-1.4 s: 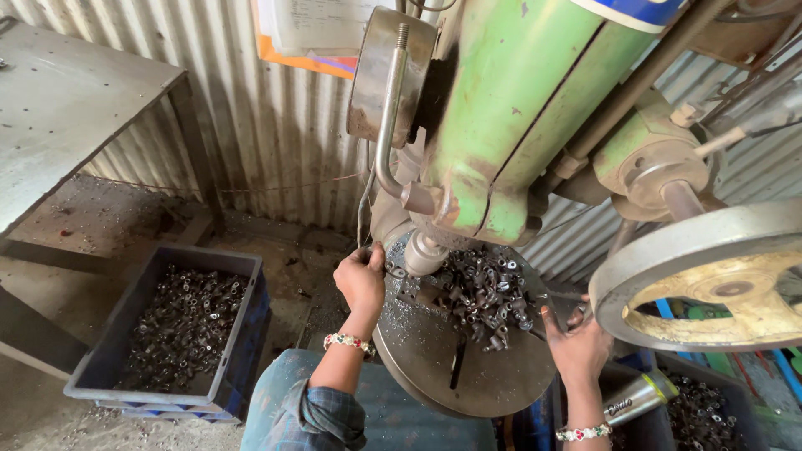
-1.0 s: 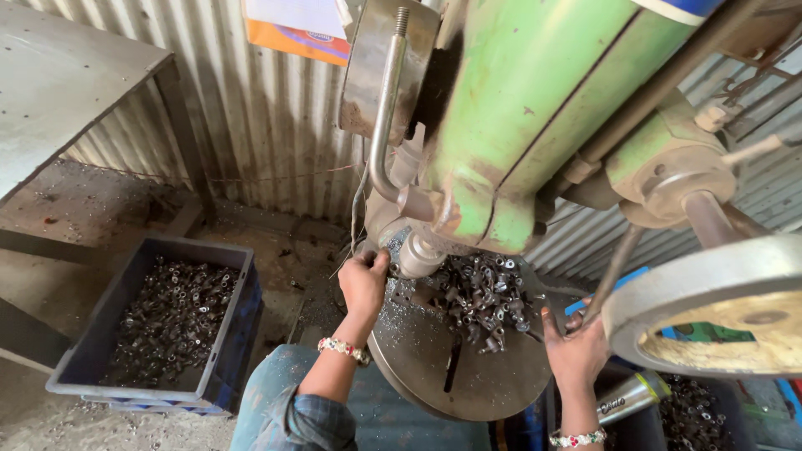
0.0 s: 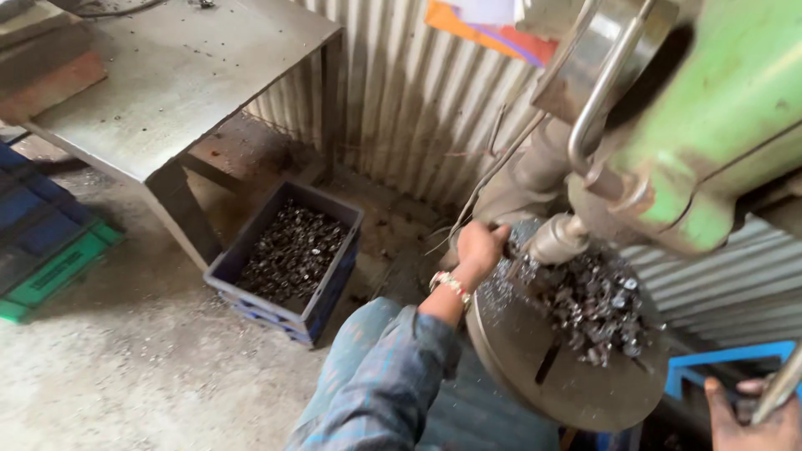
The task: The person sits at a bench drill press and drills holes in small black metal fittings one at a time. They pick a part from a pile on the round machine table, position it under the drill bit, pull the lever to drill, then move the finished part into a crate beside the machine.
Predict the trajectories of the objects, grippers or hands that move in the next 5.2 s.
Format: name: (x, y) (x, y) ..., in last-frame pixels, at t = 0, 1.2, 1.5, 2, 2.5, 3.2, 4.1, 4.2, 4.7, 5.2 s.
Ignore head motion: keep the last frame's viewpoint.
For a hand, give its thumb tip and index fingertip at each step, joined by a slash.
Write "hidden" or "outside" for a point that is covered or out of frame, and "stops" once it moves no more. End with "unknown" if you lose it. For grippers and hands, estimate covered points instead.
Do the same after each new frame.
drill press steel feed lever: (782, 382) (754, 325) (748, 340) outside (755, 271) (739, 335) (748, 271) (762, 248) (767, 351) (714, 351)
small black metal fitting: hidden (547, 291) (510, 302) (499, 256) (498, 257) (489, 242) (491, 249) (502, 248) (496, 247) (326, 221)
left hand: (508, 228)/(499, 235) (535, 320)/(544, 309) (519, 306)/(518, 297) (495, 251)/(496, 247) (500, 257)/(505, 255) (487, 225)/(477, 236) (506, 248)/(500, 261) (512, 244)/(504, 260) (491, 232)/(488, 236) (347, 212)/(326, 220)
right hand: (699, 374)/(741, 385) (672, 345)/(717, 349) (674, 348)/(711, 353) (681, 355)/(731, 356) (674, 257)/(755, 248) (662, 339)/(701, 358) (666, 257)/(755, 252) (682, 232)/(780, 232) (683, 364)/(736, 380) (665, 345)/(721, 350)

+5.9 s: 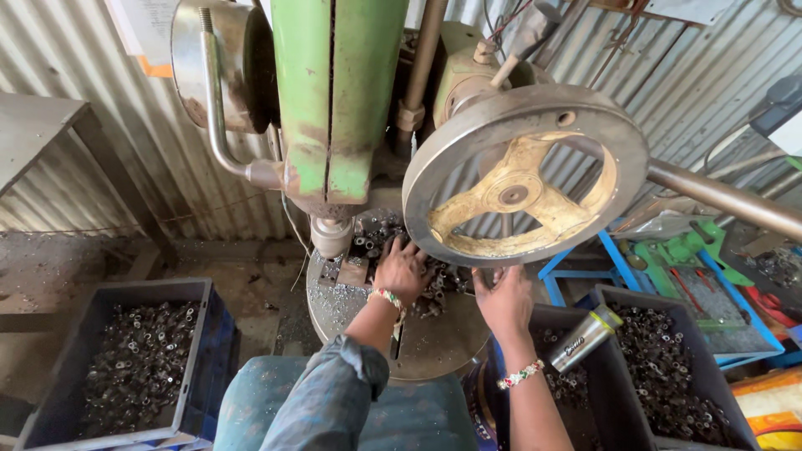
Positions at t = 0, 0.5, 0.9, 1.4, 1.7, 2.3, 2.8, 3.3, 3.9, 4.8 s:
drill press steel feed lever: (508, 227) (512, 230) (516, 241) (520, 267) (536, 183) (540, 203) (535, 215) (518, 183) (519, 262) (510, 193)
small black metal fitting: hidden (419, 274) (366, 294) (319, 271) (322, 270) (323, 262) (338, 266) (337, 261) (318, 257) (330, 265)
left hand: (434, 272)/(430, 242) (432, 294)/(432, 280) (357, 286)/(359, 293) (319, 272)/(315, 263) (324, 273)/(318, 261) (317, 257)/(324, 249) (333, 261)/(340, 258) (334, 259)/(338, 256) (304, 250)/(304, 263) (334, 254)/(337, 269)
right hand: (474, 270)/(501, 268) (476, 270)/(500, 272) (485, 266)/(506, 272) (489, 268)/(514, 282) (489, 268)/(512, 277) (490, 268)/(517, 256) (481, 254)/(517, 234) (457, 208)/(494, 177) (485, 270)/(513, 272) (458, 213)/(500, 186)

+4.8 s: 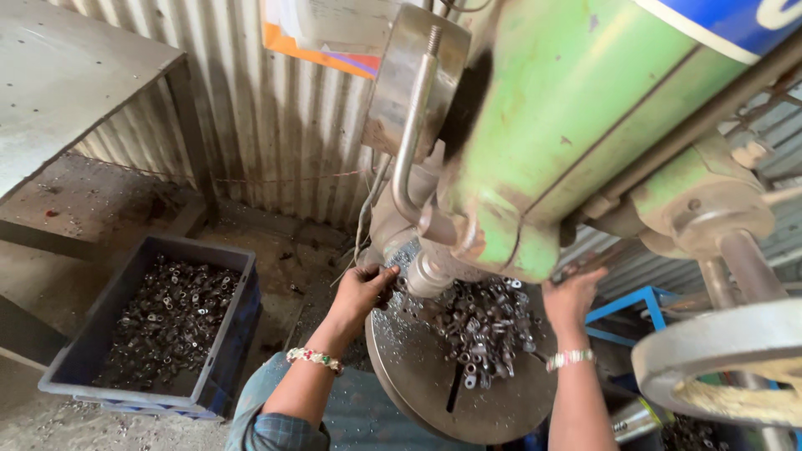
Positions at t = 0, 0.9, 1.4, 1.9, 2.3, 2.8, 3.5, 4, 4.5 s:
drill press steel feed lever: (604, 257) (638, 329) (626, 337) (628, 329) (615, 359) (612, 321) (615, 350) (645, 270) (645, 263)
small black metal fitting: (388, 279) (399, 264) (400, 261) (229, 251) hidden hidden hidden hidden hidden
small black metal fitting: hidden hidden hidden hidden hidden (426, 330) (374, 324) (379, 275) (386, 276)
left hand: (396, 269)/(394, 285) (387, 247)/(384, 248) (399, 245)/(391, 261) (209, 232)/(220, 251) (379, 337)/(377, 323) (438, 359)/(432, 335) (381, 327)/(376, 320) (378, 262)/(376, 263) (386, 254)/(374, 271)
right hand: (537, 261)/(594, 245) (586, 349)/(621, 356) (578, 326)/(615, 324) (576, 332)/(610, 333) (567, 356)/(604, 354) (557, 353)/(601, 351) (565, 353)/(608, 347) (572, 351)/(614, 344) (566, 350)/(602, 346)

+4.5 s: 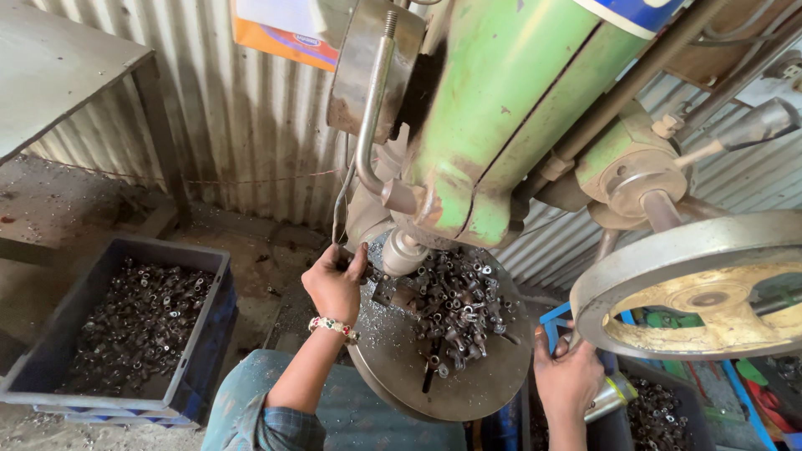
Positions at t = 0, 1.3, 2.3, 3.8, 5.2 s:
drill press steel feed lever: (605, 247) (571, 208) (557, 319) (584, 323) (598, 243)
small black metal fitting: (365, 267) (374, 273) (363, 262) (143, 267) hidden
left hand: (364, 245)/(353, 263) (377, 260)/(376, 266) (360, 244)/(349, 260) (187, 243)/(170, 259) (365, 273)/(372, 262)
right hand: (538, 332)/(570, 326) (511, 219)/(565, 198) (520, 317)/(550, 319) (542, 332)/(570, 317) (530, 323)/(555, 340)

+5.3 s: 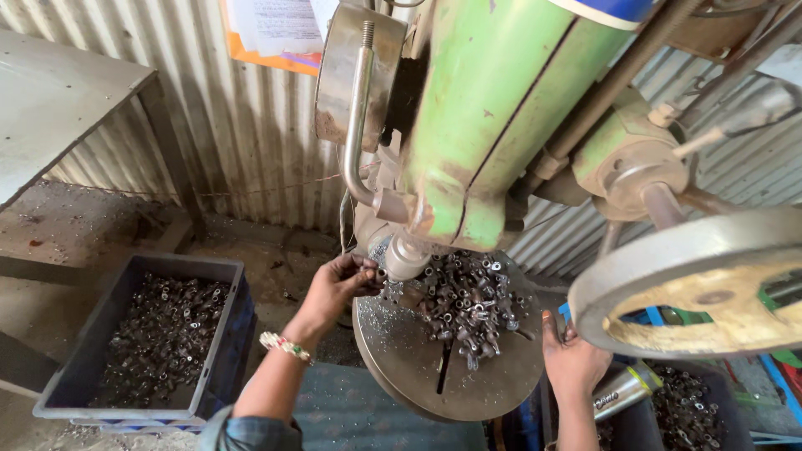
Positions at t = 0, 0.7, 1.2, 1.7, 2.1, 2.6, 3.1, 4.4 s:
drill press steel feed lever: (610, 238) (583, 233) (565, 312) (588, 257) (570, 211) (591, 289) (566, 309) (580, 291)
small black metal fitting: (377, 274) (370, 266) (369, 267) (376, 277) (378, 263) (181, 303) hidden hidden
left hand: (369, 270)/(376, 264) (359, 257)/(361, 256) (364, 252)/(359, 270) (376, 264)/(377, 279) (384, 254)/(386, 266) (195, 274)/(191, 296) (436, 337)/(428, 327) (444, 386)/(445, 368)
right hand: (539, 314)/(568, 320) (515, 261)/(563, 234) (535, 313)/(570, 311) (520, 296)/(564, 280) (513, 218)/(560, 187) (545, 306)/(576, 301) (536, 299)/(559, 313) (542, 298)/(569, 293)

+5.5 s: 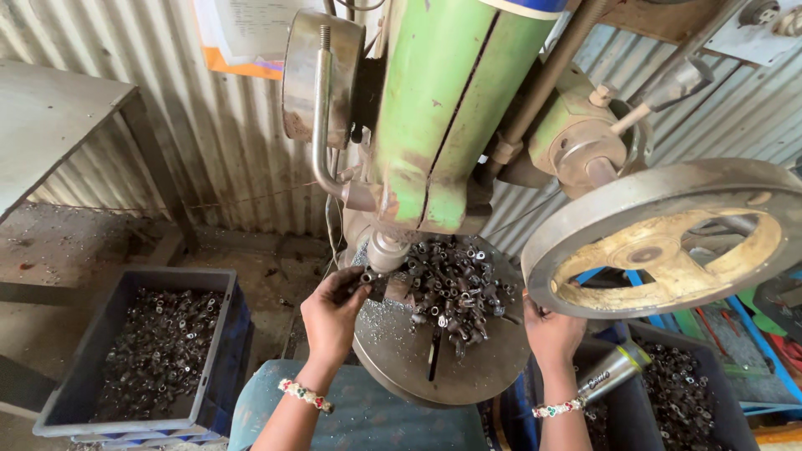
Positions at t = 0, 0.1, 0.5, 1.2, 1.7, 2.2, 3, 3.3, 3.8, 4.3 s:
drill press steel feed lever: (561, 282) (562, 283) (577, 220) (569, 232) (563, 224) (550, 290) (576, 239) (561, 233) (562, 271) (583, 288)
small black metal fitting: (365, 278) (362, 279) (360, 276) (365, 275) (346, 260) (354, 272) (361, 278) (362, 278) (373, 262) (371, 259)
left hand: (366, 286)/(357, 271) (366, 287)/(357, 272) (358, 283)/(358, 268) (361, 278)/(361, 258) (334, 259)/(336, 258) (345, 261)/(342, 278) (355, 265)/(353, 277) (363, 271)/(362, 282) (364, 251)/(361, 260) (356, 244)/(355, 246)
right hand: (525, 291)/(537, 286) (524, 292)/(551, 280) (523, 296)/(541, 291) (507, 265)/(548, 246) (500, 256)/(543, 231) (514, 293)/(534, 291) (514, 295)/(546, 293) (505, 257)/(545, 239) (520, 273)/(559, 256) (548, 286)/(567, 288)

